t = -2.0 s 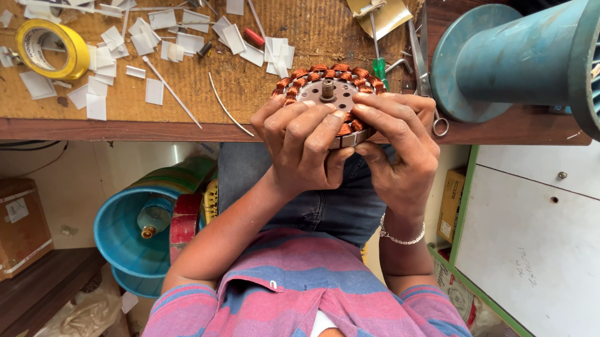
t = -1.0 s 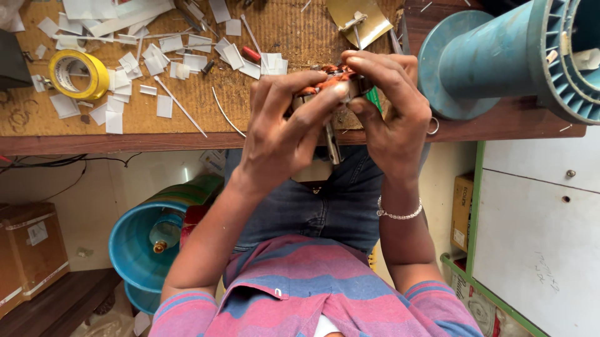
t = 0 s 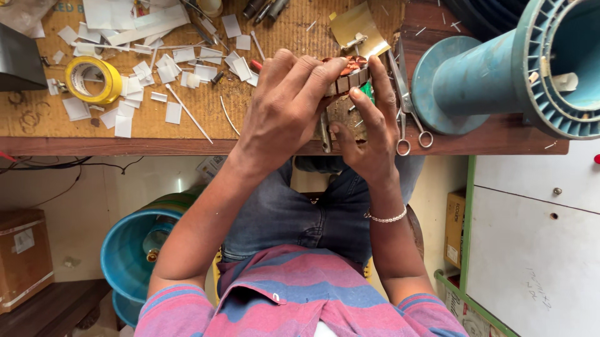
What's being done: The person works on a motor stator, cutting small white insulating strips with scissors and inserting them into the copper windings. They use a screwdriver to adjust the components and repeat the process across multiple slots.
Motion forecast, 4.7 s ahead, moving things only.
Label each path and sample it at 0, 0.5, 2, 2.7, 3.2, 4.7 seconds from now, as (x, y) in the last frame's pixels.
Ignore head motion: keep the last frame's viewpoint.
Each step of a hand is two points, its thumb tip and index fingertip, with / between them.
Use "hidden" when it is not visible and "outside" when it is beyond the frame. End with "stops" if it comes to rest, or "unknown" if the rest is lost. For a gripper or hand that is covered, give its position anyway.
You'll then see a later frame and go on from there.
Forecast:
copper-wound motor stator: (336, 79) (335, 82) (337, 94) (316, 102) stops
metal scissors: (405, 98) (405, 98) (405, 98) (405, 98) (405, 98) (407, 132)
left hand: (324, 94)/(339, 55) (327, 108)/(349, 70) (337, 119)/(349, 72) (177, 92)/(149, 59) (227, 121)/(201, 83) (220, 174)/(203, 170)
right hand: (330, 120)/(351, 88) (345, 119)/(350, 102) (342, 96)/(370, 64) (373, 84)/(381, 69) (431, 115)/(432, 115) (404, 174)/(428, 143)

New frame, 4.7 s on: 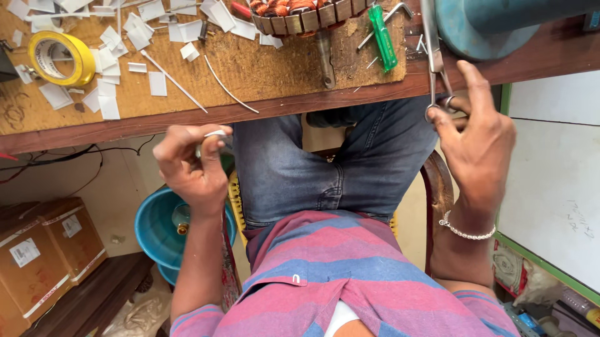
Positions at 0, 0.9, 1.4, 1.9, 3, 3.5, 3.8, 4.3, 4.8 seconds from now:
metal scissors: (435, 61) (361, 130) (357, 127) (362, 127) (385, 122) (381, 134) (378, 134) (386, 137) (457, 55)
small white insulating strip: (215, 134) (353, 99) (347, 96) (352, 96) (366, 111) (377, 104) (373, 101) (376, 107) (347, 85)
left hand: (220, 133)/(197, 129) (346, 93)/(348, 85) (344, 89)/(344, 85) (348, 89)/(348, 84) (357, 111)/(356, 92) (369, 99)/(369, 93) (367, 96)/(366, 91) (371, 96)/(372, 94) (341, 90)/(343, 64)
right hand: (432, 114)/(463, 70) (355, 203)/(335, 163) (353, 197)/(338, 164) (354, 195)/(339, 158) (359, 196)/(349, 143) (368, 211)/(348, 167) (368, 208)/(350, 169) (373, 209)/(368, 188) (441, 112)/(465, 74)

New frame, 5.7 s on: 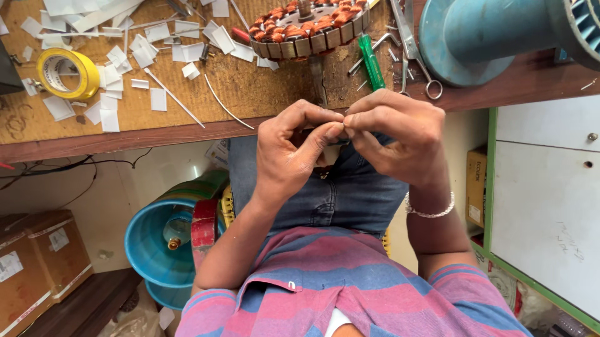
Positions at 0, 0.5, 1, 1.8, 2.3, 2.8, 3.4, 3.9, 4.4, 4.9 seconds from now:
copper-wound motor stator: (309, 30) (309, 30) (309, 30) (309, 30) (309, 30) (309, 30) (309, 30) (309, 30) (324, 27) (319, 34)
small white insulating strip: (344, 123) (329, 114) (330, 125) (342, 137) (331, 135) (322, 130) (329, 176) (325, 166) (423, 74) (360, 28)
left hand: (336, 125)/(336, 119) (327, 116)/(322, 116) (334, 122)/(326, 112) (337, 138)/(332, 127) (326, 139)/(323, 136) (319, 136)/(312, 135) (329, 192)/(328, 169) (327, 173)/(320, 160) (329, 51)/outside (326, 55)/outside
right hand: (347, 123)/(350, 119) (332, 118)/(341, 109) (344, 123)/(344, 113) (339, 130)/(351, 128) (337, 137)/(348, 129) (322, 126)/(332, 118) (341, 163)/(336, 151) (336, 158)/(328, 150) (424, 69)/(435, 62) (359, 19)/(375, 13)

